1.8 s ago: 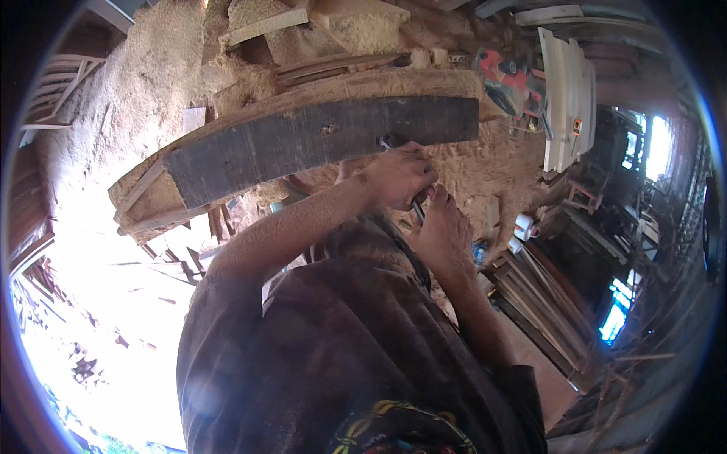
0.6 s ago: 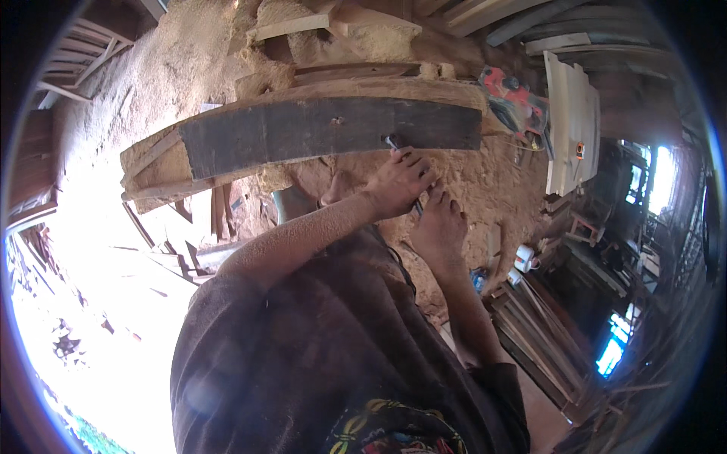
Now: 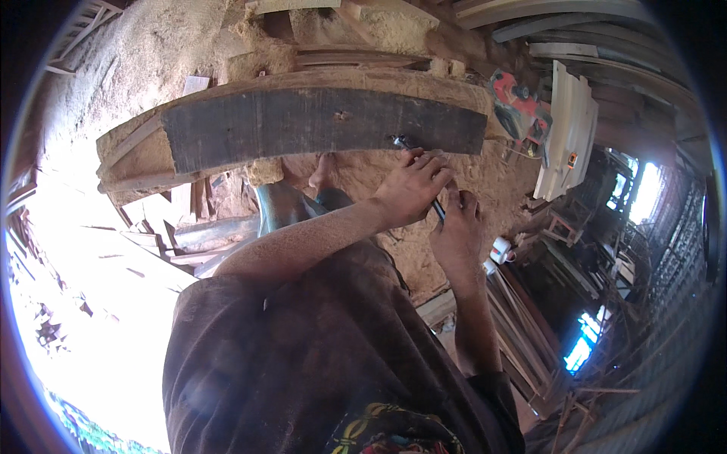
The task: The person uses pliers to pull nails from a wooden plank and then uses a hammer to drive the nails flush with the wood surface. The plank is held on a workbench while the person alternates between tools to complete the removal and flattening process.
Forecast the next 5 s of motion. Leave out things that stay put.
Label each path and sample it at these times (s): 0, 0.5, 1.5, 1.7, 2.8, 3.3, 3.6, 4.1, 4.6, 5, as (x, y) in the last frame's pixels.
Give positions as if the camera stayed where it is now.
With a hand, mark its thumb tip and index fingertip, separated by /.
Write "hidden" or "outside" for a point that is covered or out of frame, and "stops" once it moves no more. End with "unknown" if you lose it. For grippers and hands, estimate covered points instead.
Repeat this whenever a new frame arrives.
dark wooden plank: (324, 120) (324, 120) (324, 120) (324, 120) (334, 125) (307, 117) (315, 121) (346, 117) (346, 112) (361, 116)
red-handled pliers: (427, 187) (420, 188) (417, 180) (418, 180) (476, 166) (472, 111) (447, 131) (487, 134) (478, 91) (460, 94)
left hand: (426, 196)/(449, 172) (426, 199)/(437, 181) (425, 197)/(432, 187) (425, 188)/(431, 179) (317, 164)/(305, 100) (338, 161)/(262, 172) (348, 160)/(341, 154) (416, 140)/(391, 143) (424, 129)/(406, 150) (401, 137)/(416, 83)
right hand: (442, 220)/(454, 178) (440, 215)/(450, 194) (438, 207)/(444, 188) (434, 197)/(446, 183) (463, 195)/(480, 176) (476, 141)/(475, 117) (454, 161)/(448, 140) (478, 148)/(476, 142) (475, 113)/(478, 103) (467, 121)/(467, 109)

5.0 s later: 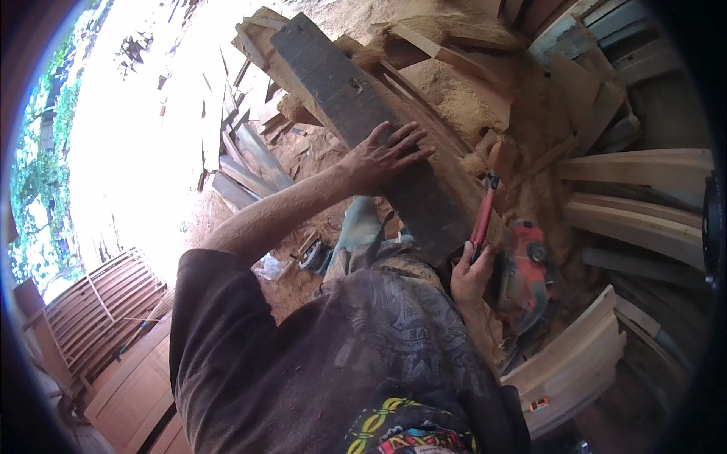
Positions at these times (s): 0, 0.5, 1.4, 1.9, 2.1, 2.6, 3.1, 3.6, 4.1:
dark wooden plank: (373, 131) (377, 141) (350, 108) stops
red-handled pliers: (483, 218) (491, 217) (443, 140) (417, 99) (412, 87) (398, 70) (382, 63) (380, 61) (375, 61)
left hand: (395, 191)/(435, 146) (395, 197)/(434, 157) (457, 156)/(462, 99) (437, 105)/(420, 49) (435, 96)/(405, 41) (418, 75)/(398, 59) (402, 69)/(386, 62) (394, 62)/(378, 62) (401, 64)/(377, 61)
right hand: (466, 243)/(479, 239) (478, 244)/(485, 244) (489, 158)/(470, 140) (466, 95)/(429, 81) (457, 76)/(426, 74) (430, 52)/(373, 17) outside/(380, 10) outside/(384, 22) (368, 3)/(372, 29)

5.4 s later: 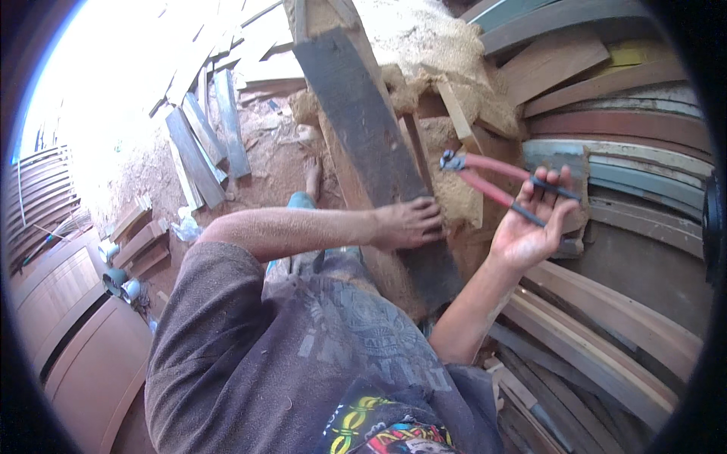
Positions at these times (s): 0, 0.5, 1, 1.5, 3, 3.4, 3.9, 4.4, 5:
dark wooden plank: (377, 157) (377, 153) (369, 139) stops
red-handled pliers: (502, 182) (489, 203) (461, 163) (449, 133) (418, 121) (426, 95) (436, 108) (462, 151) (455, 140)
left hand: (400, 244)/(446, 234) (367, 237)/(425, 242) (430, 232)/(450, 206) (449, 167)/(455, 116) (435, 127)/(420, 107) (443, 105)/(429, 80) (435, 122)/(425, 96) (450, 228)/(464, 179) (449, 194)/(460, 142)
right hand: (578, 209)/(565, 171) (560, 225)/(545, 188) (537, 169)/(521, 135) (517, 122)/(498, 96) (457, 69)/(441, 96) (456, 37)/(446, 64) (459, 73)/(443, 82) (535, 166)/(512, 134) (528, 143)/(501, 111)

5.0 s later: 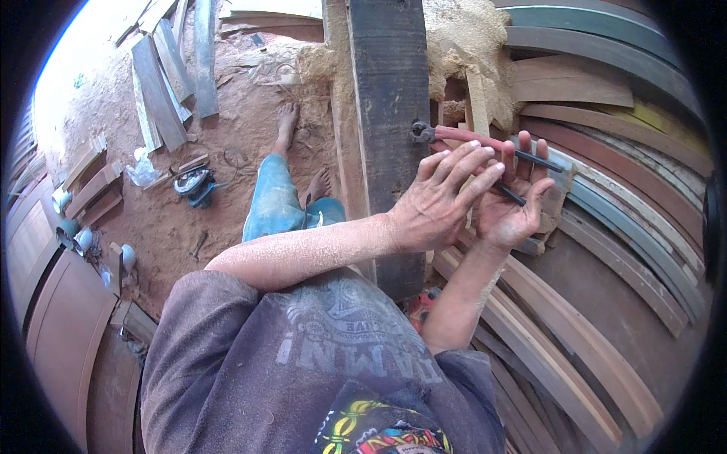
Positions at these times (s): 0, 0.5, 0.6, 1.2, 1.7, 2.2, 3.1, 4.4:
dark wooden plank: (392, 123) (392, 123) (392, 123) (392, 123) (392, 123) (392, 123) (394, 127) (395, 143)
red-handled pliers: (486, 154) (486, 140) (486, 148) (478, 105) (481, 99) (478, 117) (527, 204) (471, 204)
left hand: (463, 207)/(497, 166) (489, 149)/(485, 102) (483, 145)/(483, 120) (498, 119)/(487, 83) (495, 118)/(490, 83) (486, 123)/(473, 100) (388, 239)/(447, 226) (396, 274)/(416, 265)
right hand: (555, 186)/(539, 141) (551, 139)/(521, 110) (568, 156)/(529, 108) (535, 57)/(505, 76) (538, 54)/(516, 79) (537, 76)/(510, 101) (585, 239)/(585, 206) (547, 216)/(538, 184)

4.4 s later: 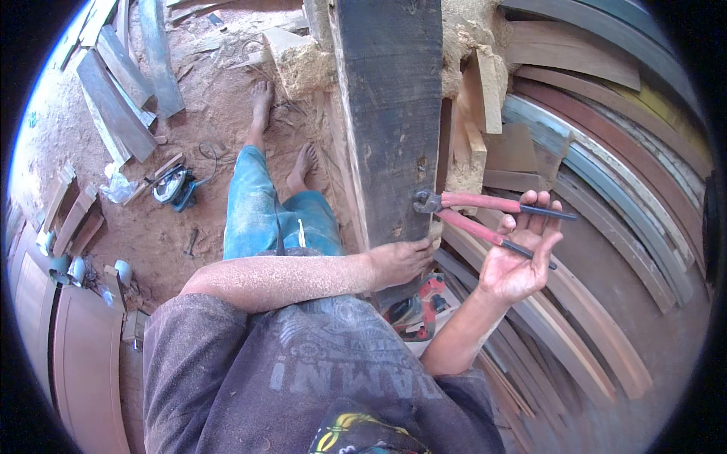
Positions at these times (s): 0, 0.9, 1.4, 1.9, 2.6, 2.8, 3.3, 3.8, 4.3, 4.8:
dark wooden plank: (395, 131) (412, 167) (412, 167) (412, 167) (412, 167) (412, 167) (412, 167) (397, 150) (409, 218) (372, 162)
red-handled pliers: (488, 218) (492, 193) (496, 169) (503, 114) (492, 82) (510, 114) (513, 197) (500, 222) (531, 282) (497, 265)
left hand: (407, 268)/(425, 256) (461, 221)/(474, 213) (485, 140)/(483, 126) (512, 123)/(499, 83) (509, 105)/(491, 50) (491, 137)/(492, 72) (393, 250)/(432, 236) (396, 243)/(439, 231) (391, 279)/(449, 270) (369, 251)/(404, 248)
right hand: (563, 240)/(557, 203) (556, 207)/(548, 163) (593, 157)/(557, 170) (582, 88)/(553, 112) (557, 32)/(532, 53) (600, 110)/(565, 77) (599, 242)/(590, 188) (546, 224)/(549, 196) (567, 285)/(574, 267) (533, 266)/(539, 244)

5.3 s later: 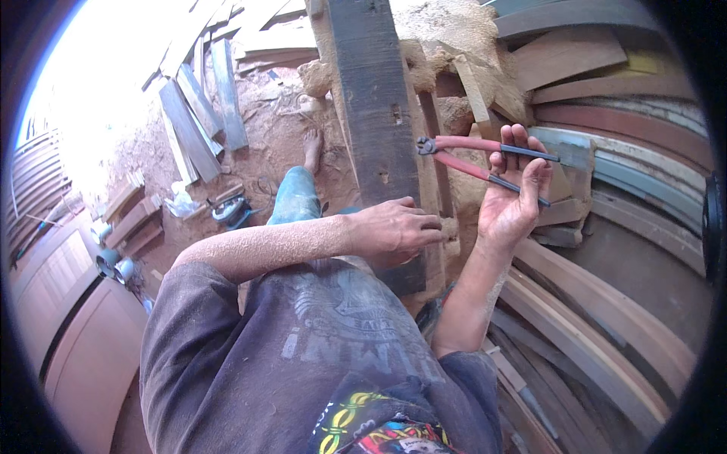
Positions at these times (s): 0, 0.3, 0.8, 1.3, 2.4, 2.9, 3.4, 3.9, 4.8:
red-handled pliers: (483, 158) (463, 123) (460, 115) (459, 86) (440, 84) (394, 40) (470, 172) (463, 183) (457, 218)
left hand: (408, 253)/(443, 237) (430, 233)/(449, 216) (434, 202)/(449, 175) (475, 104)/(451, 81) (465, 95)/(455, 61) (437, 47)/(421, 36) (470, 188)/(478, 161) (475, 195)/(477, 173) (405, 165)/(418, 128)
right hand: (543, 162)/(533, 136) (522, 115)/(515, 86) (516, 105)/(514, 76) (512, 35)/(487, 56) (475, 5)/(459, 35) outside/(383, 7) (514, 166)/(495, 165) (516, 190)/(501, 184) (498, 224)/(480, 213)

